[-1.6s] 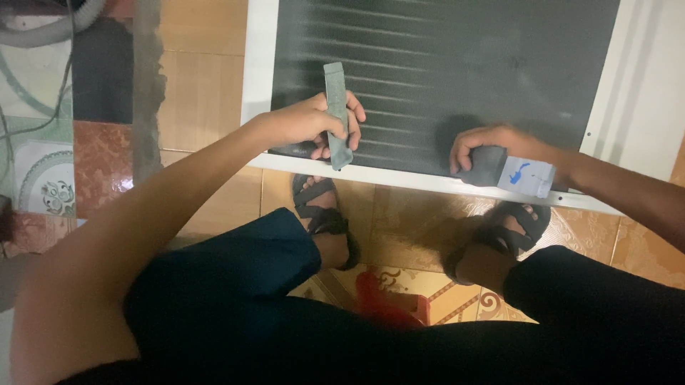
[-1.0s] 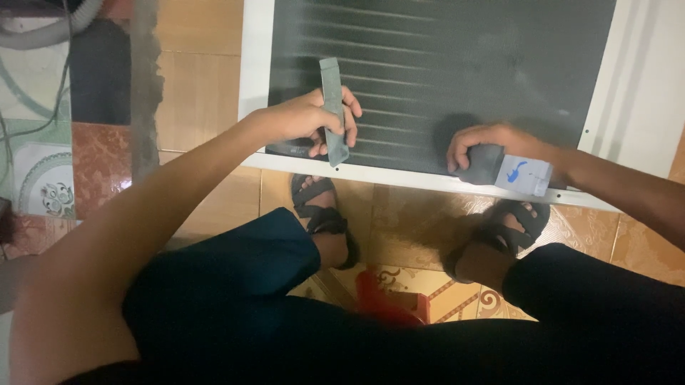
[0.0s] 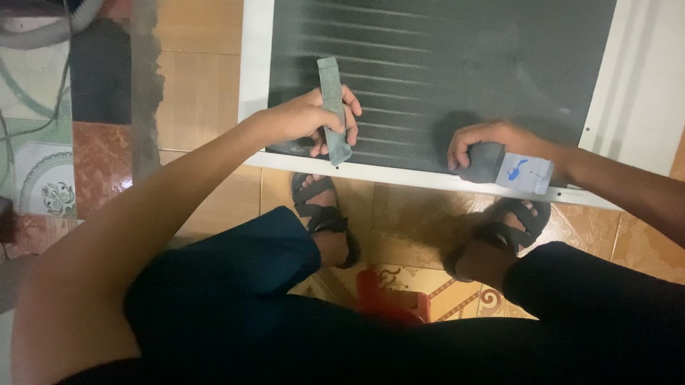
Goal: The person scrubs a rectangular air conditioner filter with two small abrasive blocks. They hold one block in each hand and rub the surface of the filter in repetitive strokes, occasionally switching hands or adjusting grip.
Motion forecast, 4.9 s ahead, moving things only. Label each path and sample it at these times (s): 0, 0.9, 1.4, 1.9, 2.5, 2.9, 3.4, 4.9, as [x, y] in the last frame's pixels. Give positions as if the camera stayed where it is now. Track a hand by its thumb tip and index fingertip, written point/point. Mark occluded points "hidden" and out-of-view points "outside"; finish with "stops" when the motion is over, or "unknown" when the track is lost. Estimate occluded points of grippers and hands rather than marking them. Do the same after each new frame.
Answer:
left hand: [338, 127]/[357, 113] [343, 133]/[364, 118] [334, 128]/[358, 113] [344, 131]/[357, 118] [344, 129]/[357, 117] [351, 117]/[367, 105] [340, 123]/[355, 110] [347, 125]/[359, 113]
right hand: [478, 201]/[469, 174] [475, 196]/[469, 176] [475, 197]/[469, 176] [460, 184]/[460, 175] [460, 186]/[461, 175] [459, 183]/[458, 171] [459, 185]/[458, 173] [455, 179]/[455, 174]

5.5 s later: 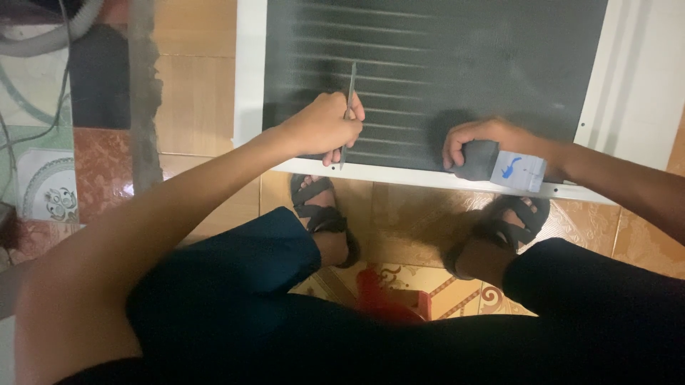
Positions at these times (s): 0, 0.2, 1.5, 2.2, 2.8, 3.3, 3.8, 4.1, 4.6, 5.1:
narrow gray-green flat scraper strip: [349, 113] [331, 68] [420, 89] [395, 100] [397, 98] [400, 96] [416, 66] [406, 43] [402, 57] [401, 60]
gray flat scraper strip with white label: [497, 165] [496, 163] [529, 102] [477, 92] [476, 93] [475, 94] [549, 42] [546, 46] [553, 41] [506, 48]
left hand: [355, 127]/[360, 121] [350, 87]/[363, 74] [423, 104]/[431, 110] [395, 121]/[385, 122] [395, 117]/[378, 121] [398, 116]/[378, 117] [432, 79]/[433, 80] [425, 45]/[436, 35] [415, 51]/[424, 56] [414, 52]/[420, 66]
right hand: [456, 186]/[454, 171] [470, 188]/[462, 172] [487, 139]/[491, 111] [454, 133]/[454, 103] [446, 143]/[460, 112] [448, 150]/[458, 118] [515, 51]/[514, 31] [518, 47]/[519, 39] [509, 75]/[518, 30] [473, 79]/[488, 41]

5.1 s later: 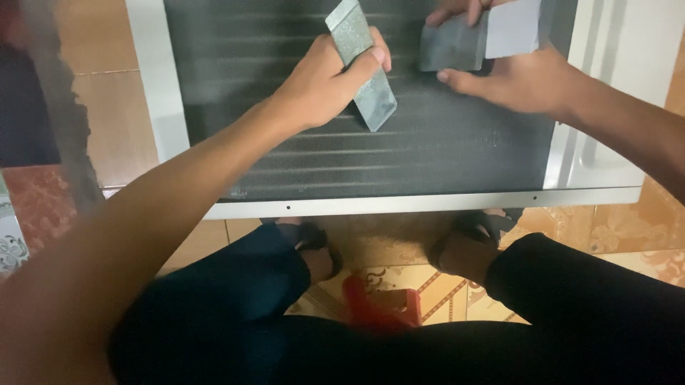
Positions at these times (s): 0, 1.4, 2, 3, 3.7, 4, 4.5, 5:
narrow gray-green flat scraper strip: [362, 64] [363, 67] [364, 67] [357, 68] [348, 93] [356, 119] [362, 139] [362, 136]
gray flat scraper strip with white label: [484, 37] [447, 51] [454, 45] [474, 37] [583, 9] [571, 22] [570, 32] [564, 46]
left hand: [375, 54]/[385, 69] [381, 54]/[384, 59] [377, 58]/[385, 66] [372, 60]/[378, 69] [381, 99]/[386, 55] [388, 110]/[404, 64] [388, 140]/[413, 87] [386, 131]/[413, 82]
right hand: [448, 74]/[463, 32] [429, 89]/[439, 54] [447, 78]/[436, 44] [469, 74]/[433, 31] [544, 45]/[546, 1] [539, 41]/[543, 7] [556, 51]/[550, 22] [540, 59]/[553, 34]

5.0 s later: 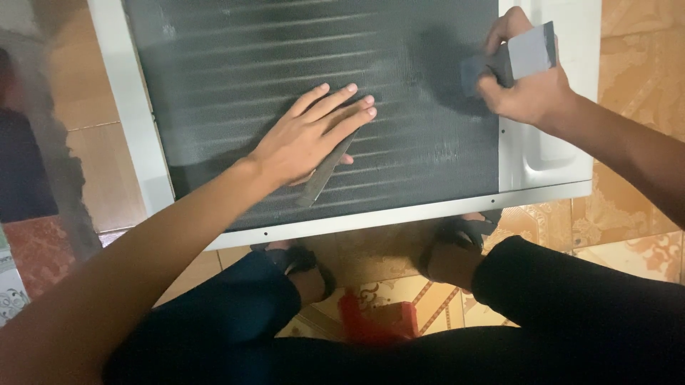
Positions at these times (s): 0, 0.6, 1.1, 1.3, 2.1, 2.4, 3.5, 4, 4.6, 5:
gray flat scraper strip with white label: [508, 61] [502, 60] [508, 65] [513, 72] [514, 144] [515, 154] [494, 75] [445, 32] [444, 34] [443, 39]
right hand: [490, 74]/[496, 51] [471, 69]/[490, 52] [485, 87]/[491, 62] [491, 94]/[494, 70] [490, 156]/[496, 136] [489, 167]/[492, 149] [455, 98]/[471, 70] [428, 59]/[429, 30] [425, 62]/[425, 29] [426, 67]/[426, 35]

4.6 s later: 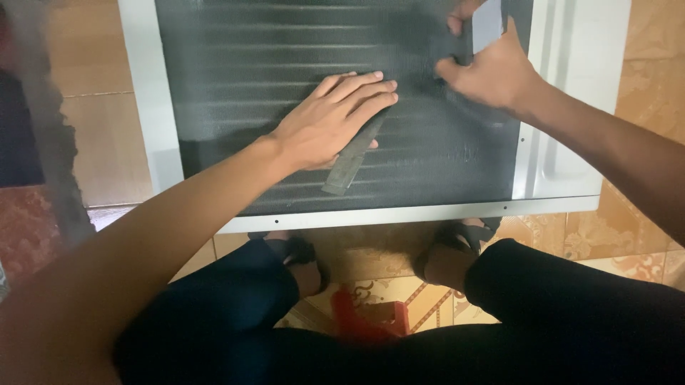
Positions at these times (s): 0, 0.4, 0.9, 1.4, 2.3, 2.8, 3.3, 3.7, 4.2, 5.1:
narrow gray-green flat scraper strip: [355, 149] [357, 148] [356, 147] [355, 146] [357, 149] [349, 144] stops
gray flat scraper strip with white label: [472, 34] [470, 39] [472, 63] [472, 135] [509, 173] [490, 138] [520, 140] [522, 151] [501, 173] [512, 153]
right hand: [449, 61]/[454, 27] [450, 66]/[454, 33] [449, 88]/[450, 60] [447, 149]/[449, 131] [468, 197]/[482, 168] [465, 167]/[467, 143] [497, 171]/[507, 143] [492, 173]/[507, 149] [474, 178]/[492, 157] [481, 168]/[499, 146]

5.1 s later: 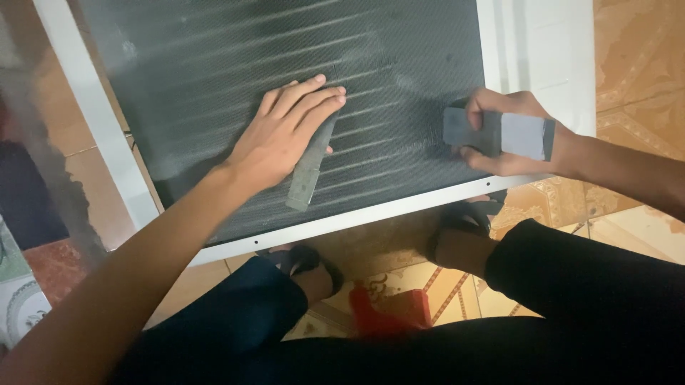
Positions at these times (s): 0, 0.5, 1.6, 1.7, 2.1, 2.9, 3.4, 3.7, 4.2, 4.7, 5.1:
gray flat scraper strip with white label: [498, 133] [476, 147] [530, 110] [523, 123] [507, 137] [498, 144] [503, 145] [494, 144] [485, 113] [480, 33] [527, 60]
right hand: [468, 154]/[480, 129] [465, 160]/[460, 134] [485, 142]/[496, 112] [484, 153]/[495, 121] [469, 160]/[486, 138] [462, 160]/[478, 138] [465, 159]/[481, 138] [460, 155]/[477, 138] [453, 137]/[464, 113] [445, 58]/[455, 32] [482, 104]/[501, 72]

